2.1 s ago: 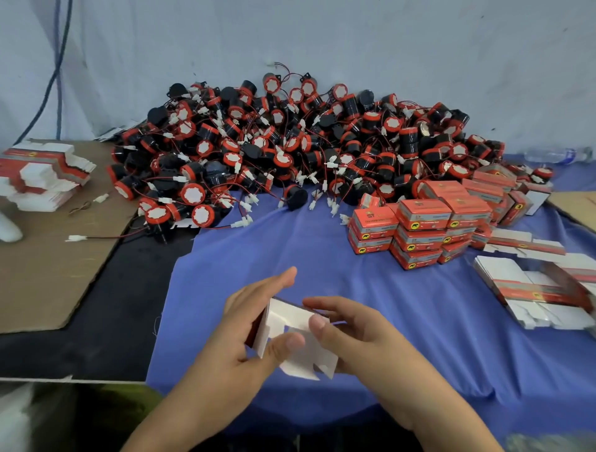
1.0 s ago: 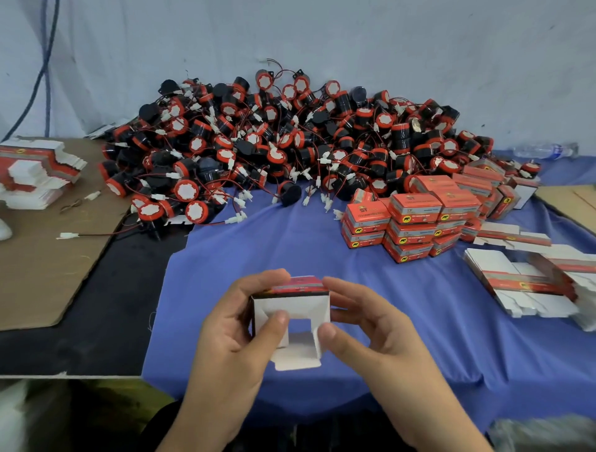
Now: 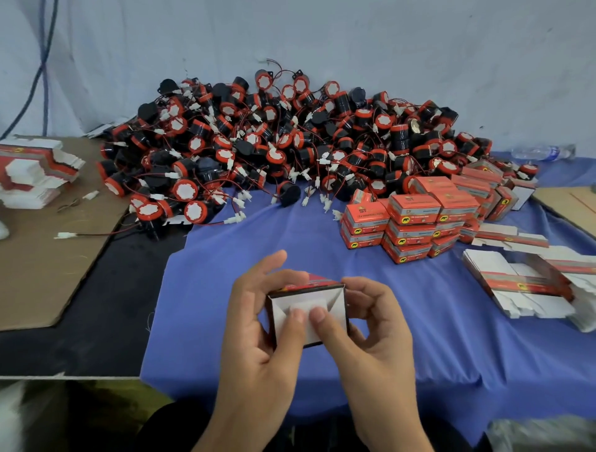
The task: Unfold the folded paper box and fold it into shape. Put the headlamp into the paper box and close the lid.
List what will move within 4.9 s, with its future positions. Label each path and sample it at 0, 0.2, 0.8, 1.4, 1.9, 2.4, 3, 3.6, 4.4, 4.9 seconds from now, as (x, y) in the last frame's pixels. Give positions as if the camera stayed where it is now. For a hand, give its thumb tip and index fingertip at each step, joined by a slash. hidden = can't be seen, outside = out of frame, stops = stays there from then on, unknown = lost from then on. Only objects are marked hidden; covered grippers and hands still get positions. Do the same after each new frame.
red paper box: (307, 312) (307, 308) (326, 294) (310, 301) (302, 300) (302, 300) (302, 300) (302, 300) (299, 290) (299, 268)
red and black headlamp: (288, 193) (288, 193) (288, 193) (288, 193) (288, 193) (286, 192) (287, 175) (306, 261) (294, 288) (297, 290)
left hand: (302, 311)/(291, 259) (303, 315)/(305, 283) (302, 297)/(308, 264) (299, 325)/(288, 303) (259, 285)/(255, 261) (289, 203)/(282, 183) (285, 183)/(278, 165) (311, 283)/(300, 246) (289, 318)/(305, 294) (290, 303)/(275, 271)
right hand: (317, 317)/(337, 291) (311, 317)/(340, 296) (295, 326)/(350, 245) (325, 316)/(324, 304) (354, 236)/(333, 238) (298, 205)/(294, 186) (336, 161)/(315, 160) (332, 238)/(337, 238) (315, 261)/(318, 270) (271, 280)/(282, 294)

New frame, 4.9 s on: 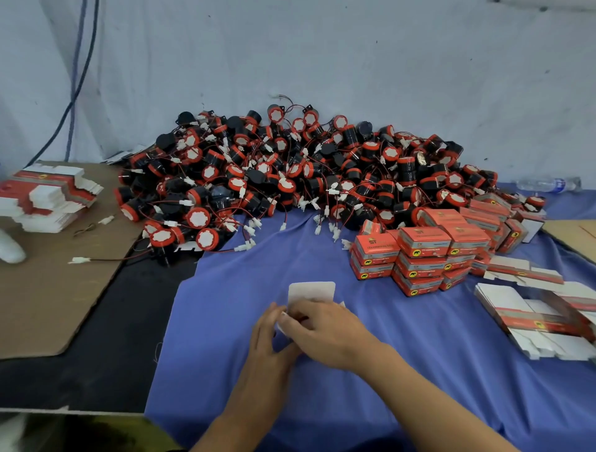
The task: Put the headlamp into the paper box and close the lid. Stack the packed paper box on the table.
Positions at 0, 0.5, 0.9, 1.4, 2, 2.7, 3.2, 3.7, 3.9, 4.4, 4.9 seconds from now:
red paper box: (310, 300) (310, 301) (311, 325) (310, 334) (310, 341) (304, 342) (300, 340) (302, 338) (302, 337) (341, 264) (383, 228)
left hand: (302, 338)/(286, 303) (297, 354)/(298, 308) (292, 366)/(301, 371) (285, 346)/(294, 324) (303, 354)/(297, 336) (294, 345)/(297, 333) (296, 345)/(297, 332) (296, 345)/(288, 349) (299, 352)/(296, 346) (340, 280)/(337, 258) (375, 239)/(374, 221)
right hand: (283, 314)/(293, 327) (294, 321)/(298, 337) (342, 315)/(337, 305) (324, 330)/(323, 313) (325, 345)/(322, 326) (317, 347)/(309, 325) (313, 355)/(306, 332) (317, 348)/(312, 345) (314, 349)/(311, 347) (350, 297)/(353, 260) (388, 256)/(393, 219)

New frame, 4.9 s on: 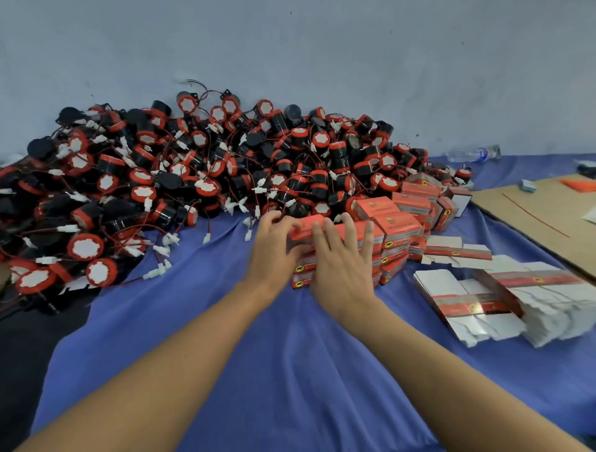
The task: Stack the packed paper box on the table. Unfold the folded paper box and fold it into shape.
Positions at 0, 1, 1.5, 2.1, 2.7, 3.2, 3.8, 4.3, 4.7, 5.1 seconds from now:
red paper box: (466, 306) (447, 291) (352, 305) outside outside outside outside outside outside outside
left hand: (303, 245)/(300, 224) (451, 315)/(448, 313) (343, 385)/(303, 306) outside/(183, 382) outside/(199, 360) (174, 451)/(184, 400) (166, 437)/(161, 420) outside/(167, 441) outside outside
right hand: (318, 264)/(320, 221) (459, 288)/(457, 287) (370, 286)/(357, 269) (224, 433)/(207, 404) outside/(196, 442) outside/(226, 391) outside outside outside outside

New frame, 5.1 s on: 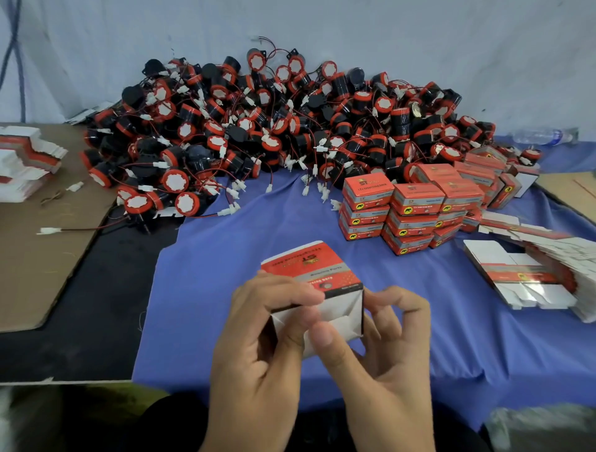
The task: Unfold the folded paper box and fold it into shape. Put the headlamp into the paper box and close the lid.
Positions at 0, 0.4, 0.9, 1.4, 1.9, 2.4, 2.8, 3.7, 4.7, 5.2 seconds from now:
red paper box: (314, 294) (302, 290) (306, 280) (291, 287) (286, 281) (278, 302) (309, 314) (301, 295) stops
red and black headlamp: (187, 203) (187, 203) (187, 203) (187, 203) (187, 203) (187, 203) (187, 203) (187, 203) (187, 203) (189, 191)
left hand: (310, 307)/(320, 299) (289, 301)/(290, 293) (333, 321)/(295, 277) (309, 291)/(289, 243) (329, 304)/(322, 251) (338, 334)/(315, 269) (314, 331)/(322, 289) (322, 354)/(292, 288) (205, 224)/(186, 205) (199, 200)/(181, 185)
right hand: (309, 349)/(358, 308) (301, 336)/(336, 282) (312, 324)/(353, 290) (304, 321)/(339, 277) (301, 329)/(333, 281) (311, 333)/(335, 283) (323, 312)/(304, 278) (285, 350)/(290, 260) (299, 189)/(289, 190) (199, 186)/(199, 191)

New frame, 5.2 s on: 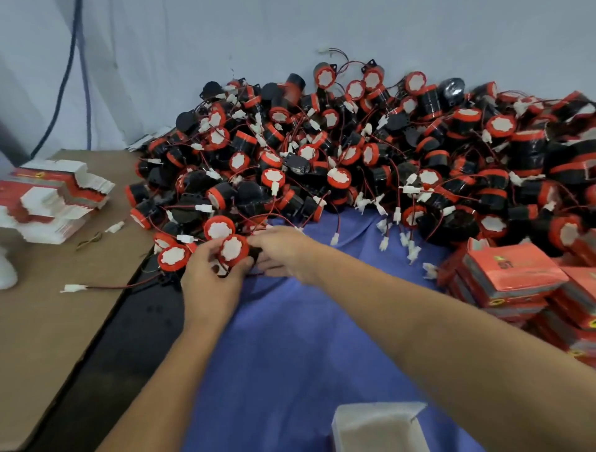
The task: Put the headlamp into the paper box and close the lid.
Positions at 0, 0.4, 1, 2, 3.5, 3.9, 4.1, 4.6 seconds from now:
red paper box: (380, 431) (380, 431) (380, 431) (372, 396) (373, 413) (372, 419) (374, 437) (370, 440)
red and black headlamp: (234, 250) (292, 298) outside hidden outside hidden hidden hidden
left hand: (245, 260)/(225, 238) (301, 334)/(274, 271) outside outside outside/(357, 449) outside outside/(333, 447) outside/(359, 427)
right hand: (246, 242)/(246, 248) (355, 242)/(365, 256) (465, 388)/(477, 419) outside (475, 434)/(454, 431) (418, 445)/(418, 406) (418, 445)/(408, 435) outside/(396, 438)

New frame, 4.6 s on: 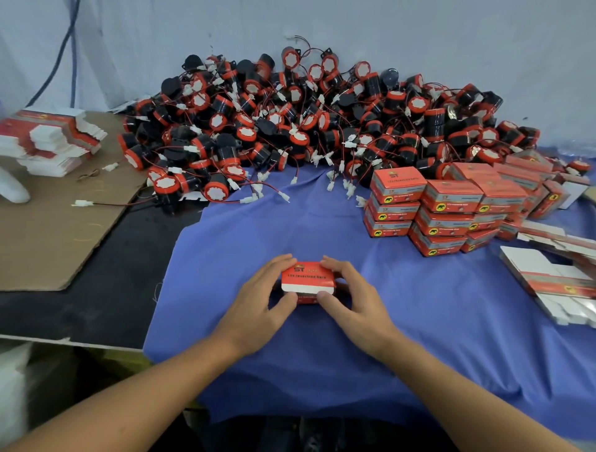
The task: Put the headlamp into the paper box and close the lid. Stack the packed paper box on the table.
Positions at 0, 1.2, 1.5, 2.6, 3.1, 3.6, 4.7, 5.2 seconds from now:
red paper box: (307, 281) (309, 282) (310, 281) (401, 233) stops
red paper box: (552, 284) (552, 284) (552, 284) (552, 284) (552, 284) (536, 281) (429, 258) (266, 308)
left hand: (292, 293)/(297, 258) (294, 288)/(303, 262) (297, 296)/(300, 285) (386, 247)/(395, 236) (490, 255)/(505, 246) (528, 286)/(530, 285) (462, 313)/(393, 193) (273, 350)/(261, 253)
right hand: (320, 292)/(320, 265) (330, 284)/(320, 263) (328, 289)/(326, 287) (397, 266)/(415, 237) (506, 261)/(505, 236) (553, 279)/(546, 274) (470, 233)/(475, 228) (294, 270)/(273, 288)

